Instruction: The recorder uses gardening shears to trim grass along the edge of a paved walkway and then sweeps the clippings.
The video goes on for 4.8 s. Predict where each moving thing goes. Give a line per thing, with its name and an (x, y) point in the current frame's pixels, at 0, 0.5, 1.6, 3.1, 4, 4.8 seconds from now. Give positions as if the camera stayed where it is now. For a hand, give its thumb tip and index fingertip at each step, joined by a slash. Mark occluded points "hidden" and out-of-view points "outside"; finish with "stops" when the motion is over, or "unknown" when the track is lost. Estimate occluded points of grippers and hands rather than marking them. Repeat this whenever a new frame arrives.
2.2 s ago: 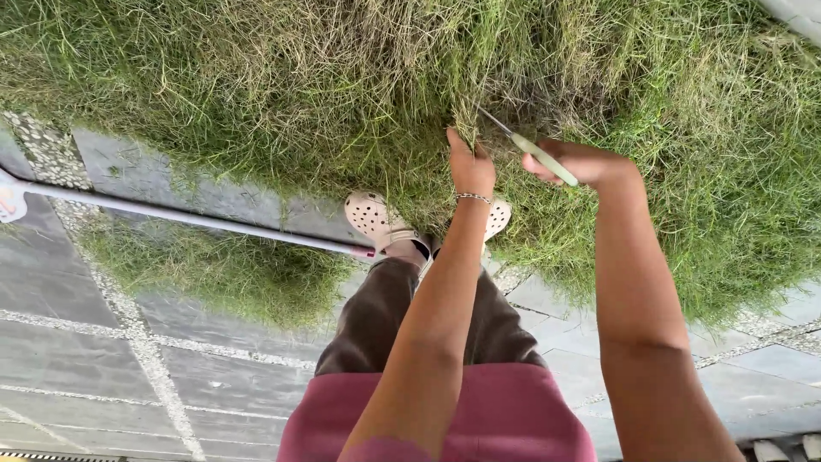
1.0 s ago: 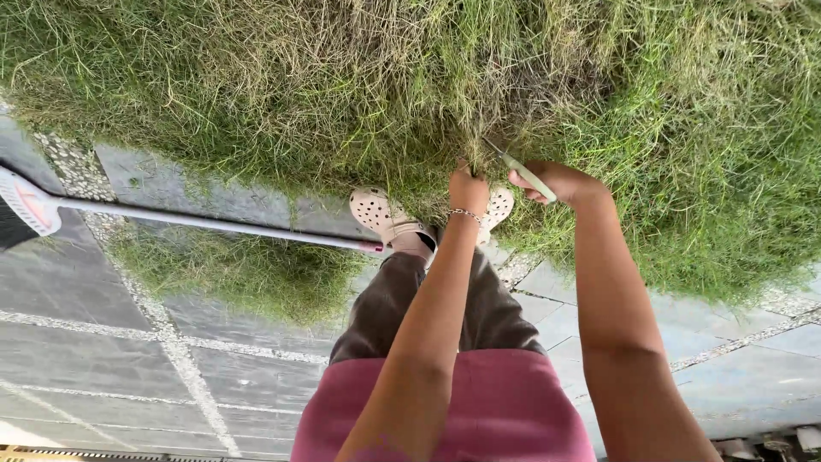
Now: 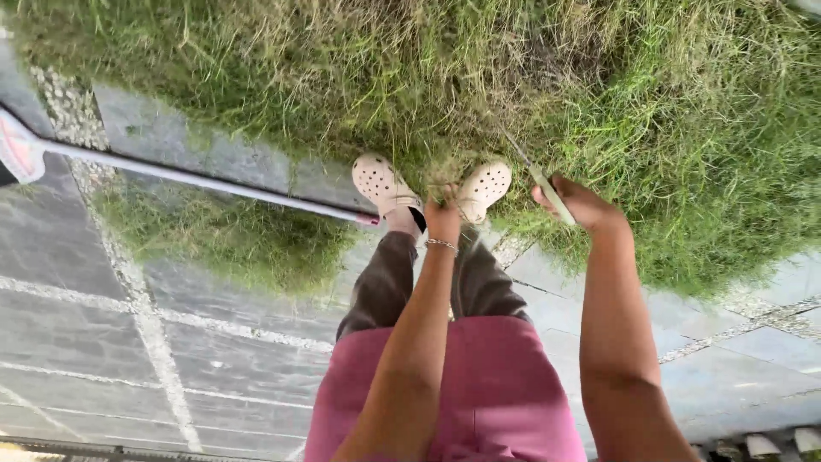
pale green garden shears: (540, 178) (478, 257) (517, 332) (547, 232) (567, 253) (538, 234)
handful of green grass: (443, 187) (398, 236) hidden hidden hidden hidden
small tuft of grass clippings: hidden hidden hidden hidden (515, 188) (481, 164)
left hand: (448, 183)/(455, 187) (411, 237)/(409, 228) (372, 258)/(363, 252) (519, 198)/(516, 191) (524, 208)/(523, 203) (487, 186)/(497, 171)
right hand: (524, 186)/(551, 206) (479, 299)/(494, 283) (513, 353)/(516, 344) (542, 254)/(533, 244) (563, 277)/(551, 263) (527, 257)/(525, 254)

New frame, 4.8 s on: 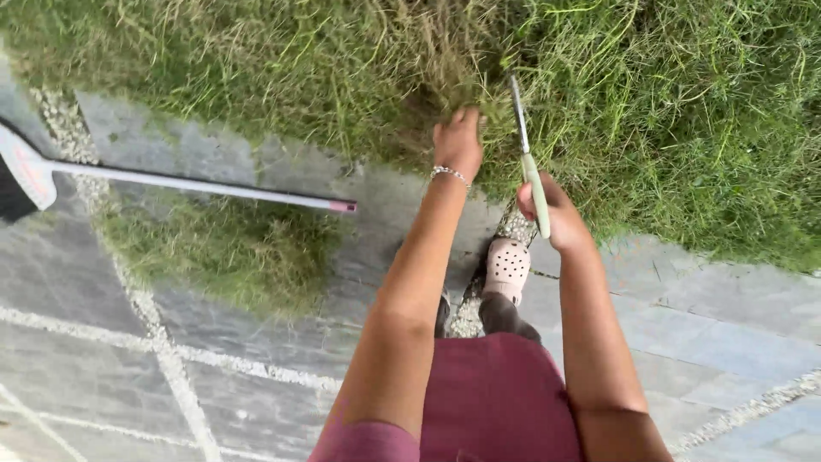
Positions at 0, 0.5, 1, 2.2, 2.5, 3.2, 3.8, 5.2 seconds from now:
pale green garden shears: (529, 160) (557, 213) (474, 283) (502, 258) (553, 192) (490, 85) (502, 108) (492, 104)
small tuft of grass clippings: (457, 108) (512, 237) (338, 283) hidden hidden hidden hidden hidden
handful of dry grass: hidden hidden hidden hidden hidden (448, 68) (450, 77) (482, 130)
left hand: (471, 135)/(478, 113) (513, 246)/(521, 236) (353, 278)/(323, 278) (408, 171)/(422, 168) (477, 59)/(431, 81) (460, 88)/(433, 79) (457, 87)/(450, 98) (493, 133)/(497, 135)
right hand: (518, 190)/(522, 196) (549, 236)/(546, 248) (473, 313)/(479, 309) (498, 288)/(497, 288) (540, 221)/(540, 221) (472, 91)/(504, 124) (481, 110)/(522, 140) (492, 113)/(544, 112)

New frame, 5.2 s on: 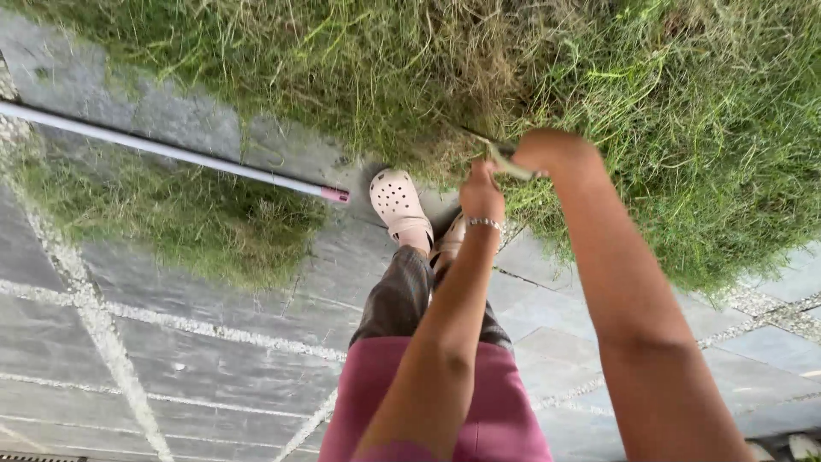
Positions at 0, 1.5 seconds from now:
pale green garden shears: (498, 150) (443, 283)
handful of dry grass: (477, 159) (334, 250)
left hand: (487, 165)/(490, 168) (343, 259)/(343, 254)
right hand: (497, 160)/(542, 171) (439, 310)/(466, 296)

